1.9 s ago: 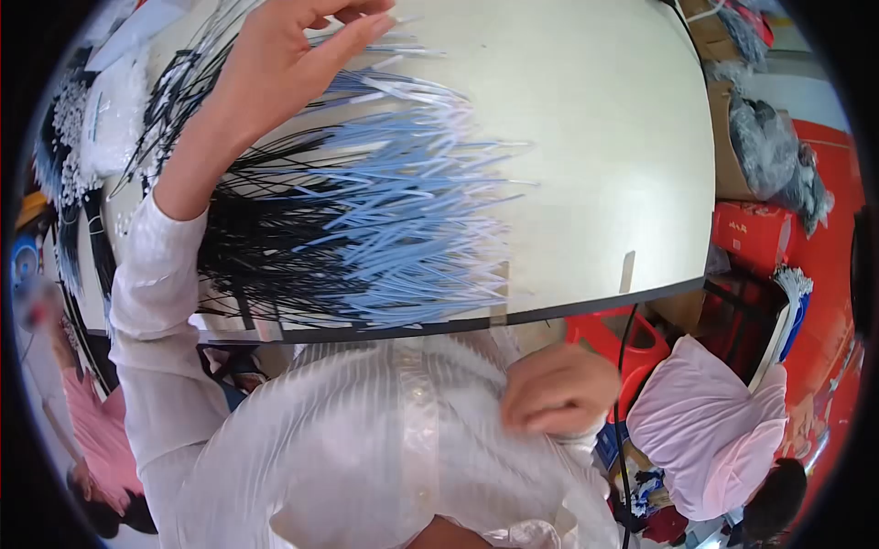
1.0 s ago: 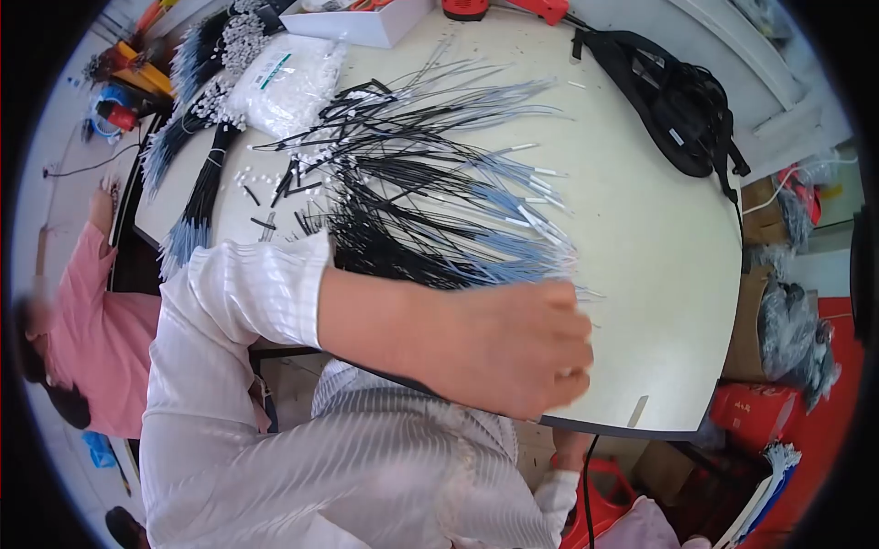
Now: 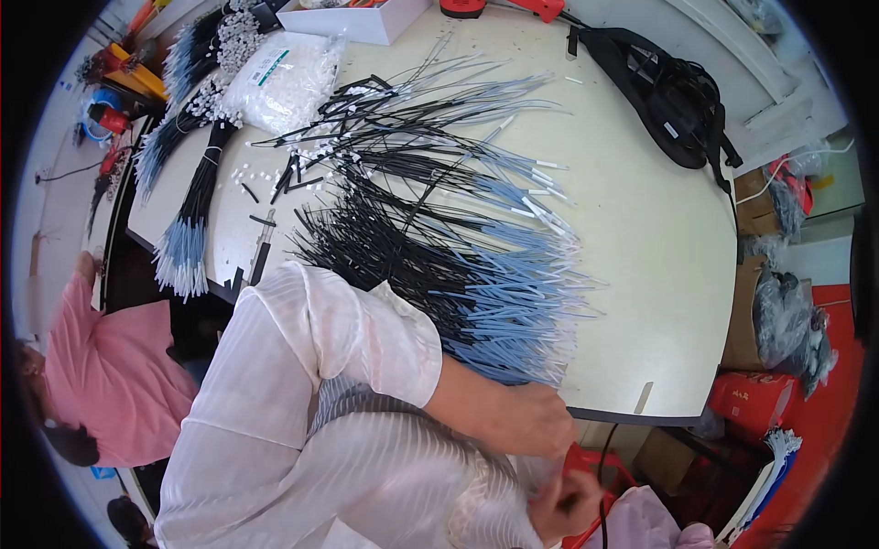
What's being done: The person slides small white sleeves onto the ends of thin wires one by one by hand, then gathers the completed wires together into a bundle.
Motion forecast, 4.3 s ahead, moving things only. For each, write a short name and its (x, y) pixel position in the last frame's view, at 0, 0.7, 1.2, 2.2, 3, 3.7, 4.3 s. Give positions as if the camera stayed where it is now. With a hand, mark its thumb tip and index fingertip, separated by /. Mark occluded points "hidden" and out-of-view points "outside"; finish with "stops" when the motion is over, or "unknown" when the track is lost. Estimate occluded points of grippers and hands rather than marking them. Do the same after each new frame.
handful of small white sleeves: hidden hidden hidden hidden (761, 219) (568, 83) (548, 73)
left hand: (535, 438)/(538, 430) (533, 442)/(537, 431) (527, 447)/(530, 436) (520, 437)/(528, 426) (549, 83)/(542, 74) (496, 146)/(508, 121) (475, 108)/(478, 95)
right hand: (545, 470)/(558, 462) (523, 401)/(526, 398) (526, 398)/(528, 395) (532, 395)/(528, 391) (773, 181)/(752, 160) (562, 86)/(567, 91) (566, 91)/(566, 77)

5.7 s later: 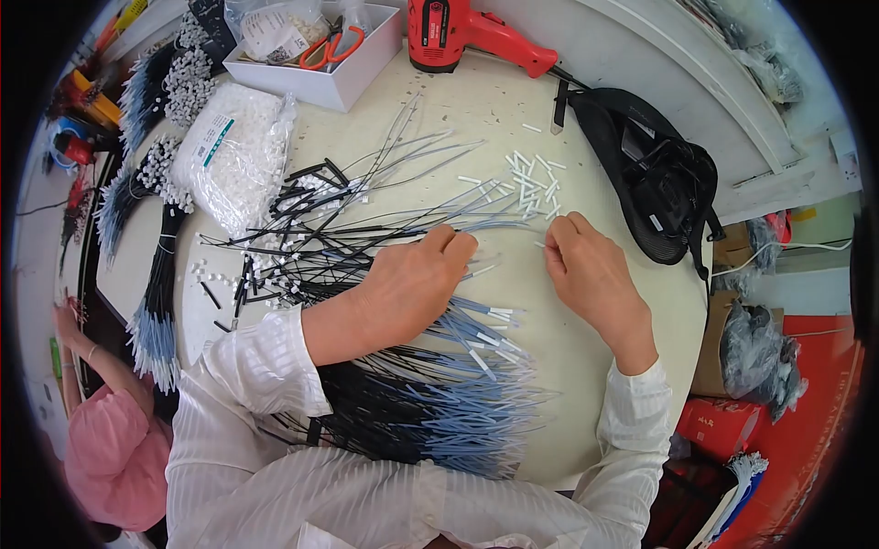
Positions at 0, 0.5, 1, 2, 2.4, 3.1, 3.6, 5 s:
small white sleeve: (541, 246) (532, 256) (532, 232) (512, 257) (509, 278) (500, 311) stops
thin black wire with blue end: (481, 258) (491, 247) (498, 245) (492, 265) (496, 282) (474, 303) stops
small white sleeve: hidden hidden hidden hidden hidden (550, 213) (549, 222) (527, 230)
thin black wire with blue end: hidden hidden hidden hidden hidden hidden (468, 270) (492, 241)
left hand: (457, 274)/(459, 256) (477, 259)/(481, 248) (478, 259)/(484, 254) (480, 277)/(463, 286) (484, 292)/(472, 295) (450, 268)/(452, 250) (438, 275)/(451, 259) (477, 252)/(479, 254)
right hand: (557, 248)/(562, 245) (548, 265)/(551, 254) (537, 230)/(532, 225) (516, 256)/(515, 257) (518, 277)/(517, 279) (551, 223)/(559, 208) (558, 231)/(557, 218) (537, 233)/(541, 216)

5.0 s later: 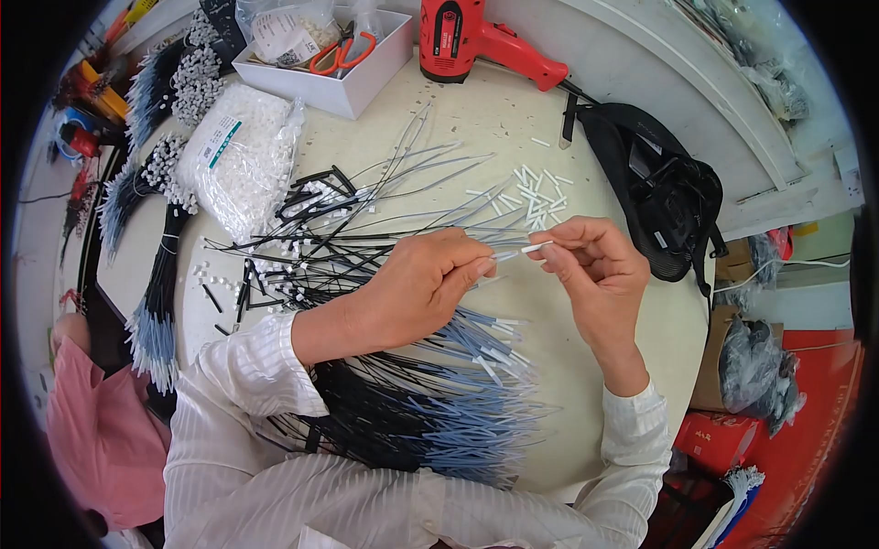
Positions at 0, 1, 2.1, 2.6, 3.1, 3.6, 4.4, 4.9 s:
small white sleeve: (536, 247) (533, 254) (514, 275) (512, 275) (510, 302) (506, 322) hidden hidden
thin black wire with blue end: (500, 257) (503, 262) (496, 281) (497, 281) (496, 303) (485, 318) hidden hidden
small white sleeve: hidden hidden hidden hidden hidden (553, 236) (561, 285) (549, 254)
thin black wire with blue end: hidden hidden hidden hidden (503, 273) (505, 283) (512, 258) (512, 249)
left hand: (485, 267)/(486, 269) (487, 271)/(487, 277) (490, 289)/(483, 296) (486, 293)/(483, 287) (493, 310)/(486, 302) (484, 299)/(491, 276) (481, 269)/(482, 259) (488, 278)/(502, 248)
right hand: (545, 250)/(550, 233) (539, 257)/(544, 238) (508, 279)/(514, 250) (506, 282)/(511, 248) (569, 247)/(567, 234) (554, 243)/(564, 244) (559, 296)/(551, 287) (536, 270)/(523, 258)

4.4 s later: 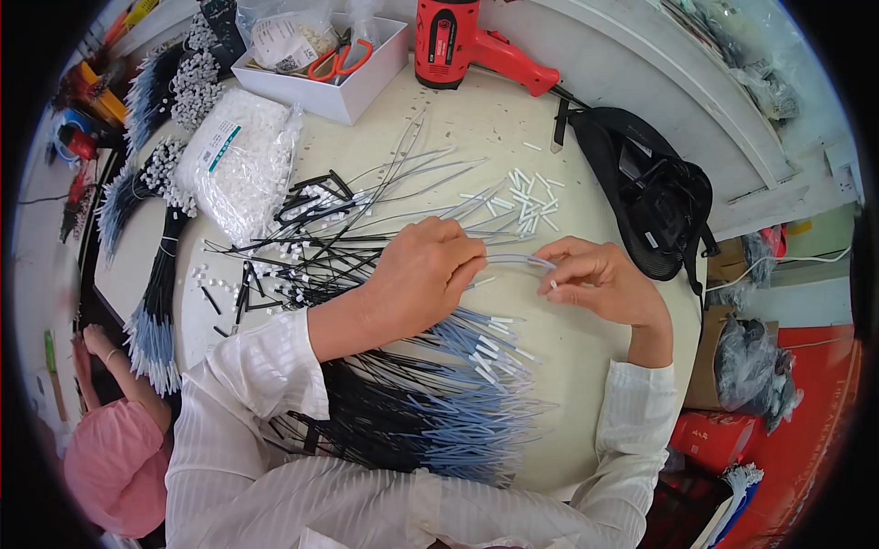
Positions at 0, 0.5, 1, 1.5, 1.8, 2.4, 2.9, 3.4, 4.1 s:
small white sleeve: (554, 284) (541, 254) (539, 243) (523, 267) (556, 232) (542, 245) (546, 243) (532, 258) (508, 310)
thin black wire with blue end: (505, 258) (505, 249) (506, 244) (508, 257) (503, 241) (505, 251) (505, 254) (503, 266) (492, 308)
left hand: (476, 269)/(476, 260) (482, 278)/(496, 248) (484, 250)/(494, 247) (494, 262)/(502, 261) (490, 247)/(499, 254) (493, 258)/(499, 265) (489, 264)/(494, 269) (490, 271)/(490, 287) (478, 317)/(471, 309)
right hand: (552, 295)/(543, 286) (529, 269)/(516, 258) (538, 255)/(538, 248) (515, 269)/(505, 255) (552, 238)/(546, 226) (540, 250)/(534, 242) (542, 243)/(537, 244) (523, 263)/(520, 263) (540, 278)/(530, 274)

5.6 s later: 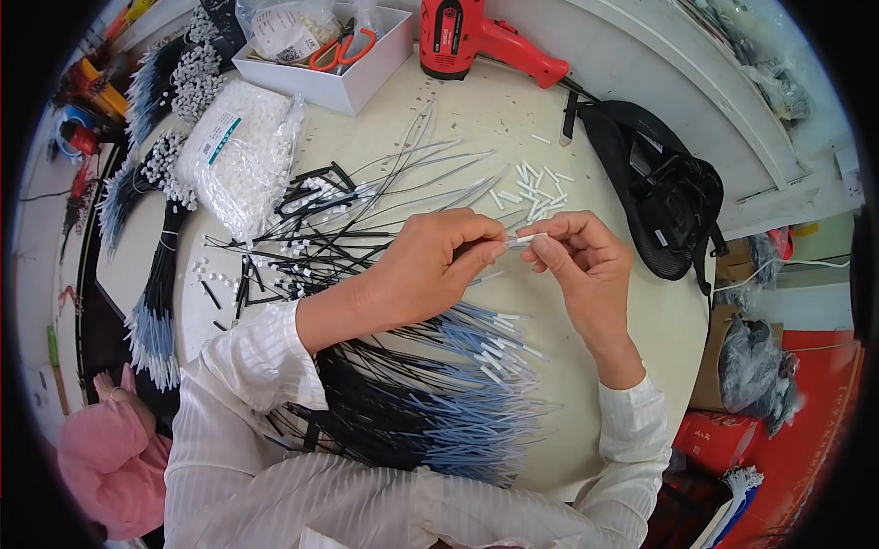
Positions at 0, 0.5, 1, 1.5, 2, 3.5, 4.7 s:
small white sleeve: (532, 239) (537, 237) (524, 254) (522, 256) (509, 267) hidden hidden
thin black wire with blue end: (508, 244) (510, 242) (503, 259) (500, 260) (493, 268) hidden hidden
small white sleeve: hidden hidden hidden hidden hidden (534, 221) (522, 252)
thin black wire with blue end: hidden hidden hidden hidden hidden (499, 232) (499, 258)
left hand: (497, 250)/(497, 246) (495, 254)/(496, 248) (487, 266)/(492, 268) (485, 266)/(486, 266) (476, 275)/(483, 273) (488, 244)/(491, 242) (491, 264)/(493, 269)
right hand: (539, 237)/(538, 231) (550, 235)/(551, 228) (528, 256)/(524, 251) (524, 259)/(520, 255) (508, 273)/(504, 268) (545, 216)/(536, 209) (507, 257)/(509, 259)

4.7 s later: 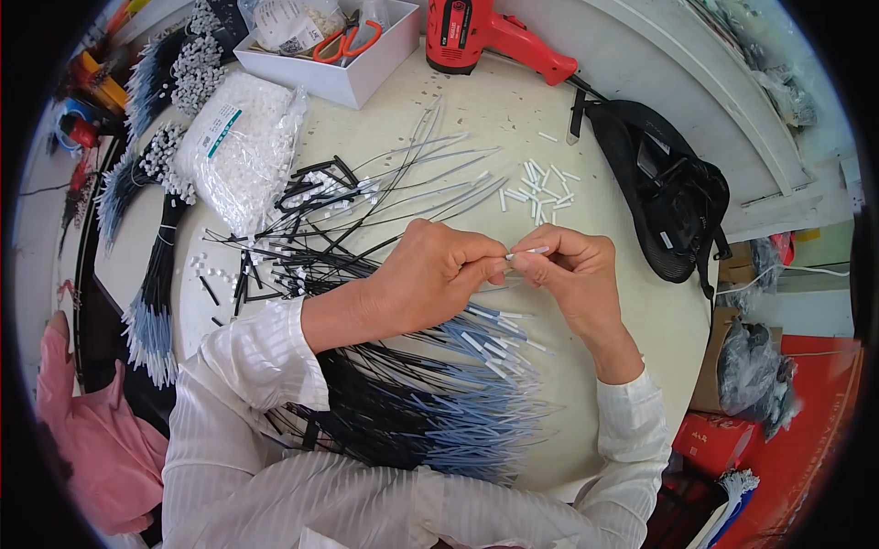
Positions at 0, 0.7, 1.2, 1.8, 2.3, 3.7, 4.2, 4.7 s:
small white sleeve: (529, 253) (516, 229) (502, 239) (500, 213) (492, 203) (502, 217) (503, 219) (506, 229)
thin black wire with blue end: (505, 258) (498, 236) (477, 245) (476, 228) (473, 222) (476, 231) (478, 235) (479, 243)
small white sleeve: hidden hidden hidden (552, 232) (544, 231) (549, 226) (537, 239) (533, 252)
thin black wire with blue end: hidden hidden hidden (510, 231) (511, 228) (515, 237) (511, 246) (507, 254)
left hand: (497, 264)/(499, 269) (496, 250)/(496, 242) (477, 259)/(484, 231) (492, 240)/(494, 233) (495, 236)/(497, 238) (496, 248)/(493, 252) (498, 250)/(493, 258) (496, 259)/(492, 266)
right hand: (514, 258)/(516, 259) (538, 246)/(532, 235) (549, 238)/(558, 224) (560, 241)/(562, 230) (547, 239)/(549, 228) (554, 222)/(546, 224) (535, 241)/(531, 246) (521, 254)/(521, 258)

